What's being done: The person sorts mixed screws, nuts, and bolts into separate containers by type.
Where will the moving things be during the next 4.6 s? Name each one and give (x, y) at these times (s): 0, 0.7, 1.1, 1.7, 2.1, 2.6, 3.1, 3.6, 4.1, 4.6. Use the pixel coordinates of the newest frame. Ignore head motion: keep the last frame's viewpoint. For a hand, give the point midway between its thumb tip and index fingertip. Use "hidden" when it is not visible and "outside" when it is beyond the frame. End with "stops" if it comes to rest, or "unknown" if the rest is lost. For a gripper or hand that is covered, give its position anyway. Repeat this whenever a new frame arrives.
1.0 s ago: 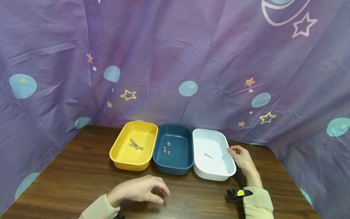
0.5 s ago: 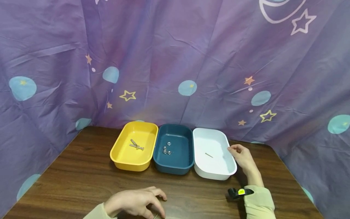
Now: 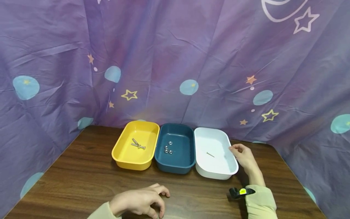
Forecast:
small silver screw: (159, 217) (161, 208) (168, 197) (195, 170) (207, 153) (214, 144) (211, 145) stops
left hand: (164, 216) (165, 203) (171, 194) (196, 168) (206, 152) (214, 142) (215, 138) (216, 141) (212, 161) (194, 202)

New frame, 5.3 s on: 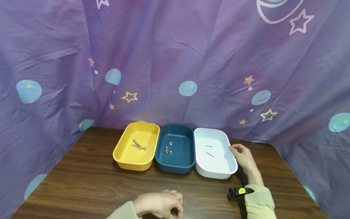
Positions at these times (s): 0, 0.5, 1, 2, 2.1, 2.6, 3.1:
small silver screw: hidden (181, 217) (190, 200) (206, 160) (209, 159) (213, 156) (212, 163)
left hand: (181, 218) (181, 216) (191, 197) (207, 158) (209, 156) (213, 154) (217, 154)

